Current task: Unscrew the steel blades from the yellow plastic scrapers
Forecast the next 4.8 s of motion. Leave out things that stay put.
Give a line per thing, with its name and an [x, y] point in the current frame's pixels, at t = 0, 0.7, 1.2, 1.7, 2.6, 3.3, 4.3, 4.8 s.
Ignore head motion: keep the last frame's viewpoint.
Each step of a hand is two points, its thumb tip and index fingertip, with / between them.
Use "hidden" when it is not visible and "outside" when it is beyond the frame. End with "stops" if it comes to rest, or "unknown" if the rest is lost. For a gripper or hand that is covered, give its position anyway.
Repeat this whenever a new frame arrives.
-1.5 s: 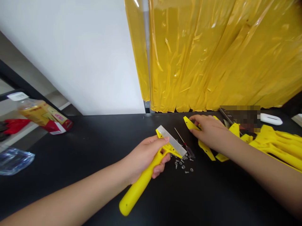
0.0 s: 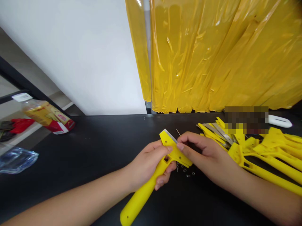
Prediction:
yellow plastic scraper with steel blade: [155, 178] [156, 176] [167, 148] [170, 142] [152, 166] [152, 169] [152, 167] [157, 173]
yellow plastic blade clamp plate: [176, 149] [174, 149] [171, 145] [177, 141] [164, 136] [164, 138] [166, 138] [174, 146]
left hand: [174, 146]/[174, 153] [176, 149]/[175, 154] [170, 152]/[168, 155] [168, 153]/[172, 137] [165, 136]/[169, 149] [167, 138]/[165, 153] [168, 139]/[165, 152] [177, 149]/[173, 166]
right hand: [177, 145]/[179, 153] [180, 150]/[189, 163] [191, 140]/[187, 155] [184, 149]/[185, 163] [189, 148]/[198, 153] [190, 142]/[188, 145] [193, 154]/[196, 163] [186, 147]/[186, 150]

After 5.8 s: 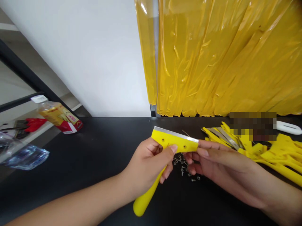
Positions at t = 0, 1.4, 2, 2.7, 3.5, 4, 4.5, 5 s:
yellow plastic scraper with steel blade: [161, 168] [162, 169] [163, 174] [168, 180] [163, 171] [161, 170] [161, 170] [160, 172]
yellow plastic blade clamp plate: [175, 142] [175, 142] [178, 146] [184, 153] [175, 143] stops
left hand: [180, 144]/[174, 157] [178, 144]/[173, 158] [179, 148]/[177, 166] [185, 154]/[181, 173] [180, 144]/[173, 158] [177, 142]/[174, 156] [177, 143]/[175, 156] [177, 144]/[178, 161]
right hand: [198, 149]/[187, 150] [194, 149]/[191, 155] [198, 149]/[191, 157] [193, 154]/[190, 159] [196, 149]/[190, 158] [193, 146]/[190, 154] [191, 147]/[195, 161] [189, 148]/[196, 162]

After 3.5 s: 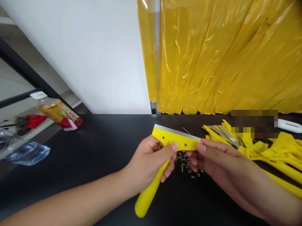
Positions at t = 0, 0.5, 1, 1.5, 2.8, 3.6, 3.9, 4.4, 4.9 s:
yellow plastic scraper with steel blade: [162, 168] [161, 166] [161, 167] [160, 168] [156, 165] [156, 165] [156, 164] [156, 164] [157, 169]
yellow plastic blade clamp plate: [176, 140] [175, 139] [174, 138] [174, 139] [168, 136] [167, 135] [167, 134] [167, 135] [173, 141]
small screwdriver with red and dark handle: [189, 134] [189, 134] [189, 134] [189, 134] [204, 124] [211, 154] [210, 156] [215, 157] [228, 132]
small steel screw: hidden hidden hidden hidden [203, 171] [203, 171] [204, 172] [208, 169] [191, 145]
left hand: [180, 141]/[173, 155] [177, 140]/[174, 153] [177, 140]/[175, 153] [177, 141]/[178, 158] [172, 137]/[169, 150] [171, 136]/[169, 149] [172, 136]/[169, 148] [172, 136]/[169, 149] [178, 144]/[172, 156]
right hand: [196, 147]/[190, 155] [193, 143]/[190, 152] [191, 144]/[195, 158] [189, 145]/[196, 159] [204, 126]/[208, 126] [200, 156]/[206, 164] [201, 159]/[206, 166] [204, 156]/[211, 164] [231, 125]/[230, 125]

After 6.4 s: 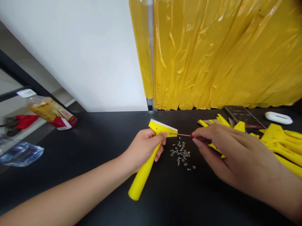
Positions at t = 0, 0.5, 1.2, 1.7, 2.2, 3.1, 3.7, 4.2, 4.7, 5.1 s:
yellow plastic scraper with steel blade: [151, 158] [150, 158] [150, 158] [149, 159] [149, 158] [150, 158] [151, 158] [152, 151] stops
small screwdriver with red and dark handle: [195, 136] [194, 138] [193, 138] [193, 139] [192, 135] [194, 136] [197, 131] [195, 148] [203, 160] [201, 163]
small steel screw: [171, 134] [171, 136] [170, 135] [170, 136] [169, 135] [169, 135] [170, 135] [168, 128] [173, 129] [174, 130]
left hand: [168, 134]/[164, 145] [167, 135]/[163, 145] [167, 135]/[162, 145] [167, 135]/[163, 145] [166, 135]/[162, 146] [165, 135]/[162, 145] [167, 133]/[164, 143] [160, 129]/[160, 129] [163, 129]/[164, 131] [165, 130]/[167, 133]
right hand: [199, 142]/[195, 140] [194, 140]/[202, 145] [192, 140]/[202, 144] [192, 141]/[202, 145] [192, 139]/[194, 135] [194, 139]/[199, 138] [194, 127]/[196, 132] [192, 150]/[191, 152] [199, 163]/[197, 164] [199, 166]/[199, 168]

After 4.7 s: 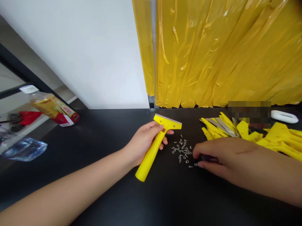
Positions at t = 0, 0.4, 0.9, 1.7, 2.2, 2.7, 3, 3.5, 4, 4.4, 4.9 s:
yellow plastic scraper with steel blade: [155, 146] [156, 147] [172, 163] [173, 167] [175, 168] [174, 169] [171, 166] [169, 163] [157, 145] stops
yellow plastic blade clamp plate: [168, 123] [169, 125] [199, 151] [199, 157] [201, 161] [201, 161] [196, 155] [194, 151] [174, 124] stops
small screwdriver with red and dark handle: [205, 158] [203, 160] [212, 128] [202, 137] [200, 141] [200, 139] [201, 137] [201, 136] [217, 134] [209, 151] [209, 154]
small steel screw: [174, 126] [176, 127] [206, 159] [205, 168] [207, 173] [207, 173] [202, 165] [200, 160] [180, 128] [180, 129] [181, 131]
left hand: [165, 126]/[166, 128] [167, 128]/[168, 130] [185, 144]/[192, 151] [192, 155]/[193, 163] [192, 156]/[194, 163] [192, 157]/[193, 165] [190, 153]/[187, 160] [185, 143]/[182, 145] [167, 122]/[165, 126] [167, 123]/[165, 128] [171, 126]/[169, 127]
right hand: [200, 160]/[199, 162] [200, 164]/[200, 165] [196, 131]/[197, 135] [191, 141]/[188, 148] [190, 142]/[185, 149] [190, 143]/[188, 151] [189, 144]/[187, 149] [186, 142]/[189, 149] [204, 136]/[204, 139] [195, 154]/[198, 159] [195, 157]/[199, 161]

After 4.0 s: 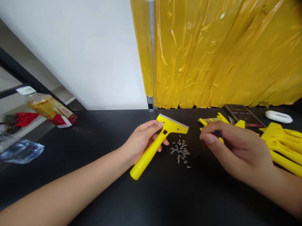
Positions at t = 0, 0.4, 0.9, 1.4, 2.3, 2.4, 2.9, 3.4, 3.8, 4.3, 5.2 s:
yellow plastic scraper with steel blade: [155, 146] [155, 146] [156, 146] [156, 146] [155, 146] [155, 146] [155, 147] [159, 155] [159, 155] [159, 155] [154, 151]
yellow plastic blade clamp plate: [172, 125] [173, 126] [173, 126] [173, 127] [172, 127] [172, 127] [172, 127] [180, 139] [179, 140] [179, 139] [167, 126]
small screwdriver with red and dark handle: [215, 134] [206, 151] [207, 154] [210, 153] [212, 149] [212, 151] [213, 147] [206, 140] [202, 142] [202, 144] [194, 130]
small steel screw: [178, 129] [179, 130] [179, 132] [179, 131] [179, 132] [179, 132] [179, 133] [185, 146] [185, 146] [184, 146] [173, 131]
small steel screw: [189, 167] [189, 167] [190, 165] [193, 163] [193, 162] [193, 162] [193, 162] [175, 134] [175, 135] [175, 135] [166, 125]
left hand: [165, 122]/[164, 127] [166, 123]/[164, 129] [170, 127]/[168, 128] [170, 127]/[166, 129] [169, 127]/[165, 129] [169, 127]/[165, 129] [169, 127]/[166, 130] [178, 140]/[171, 141] [179, 140]/[172, 141] [179, 139]/[172, 140] [170, 129]/[162, 131]
right hand: [201, 137]/[202, 140] [194, 154]/[196, 159] [194, 157]/[197, 161] [195, 155]/[199, 158] [198, 150]/[201, 154] [198, 151]/[201, 156] [201, 147]/[203, 154] [209, 147]/[206, 143] [205, 149]/[203, 146] [204, 148]/[203, 151] [195, 135]/[197, 129]

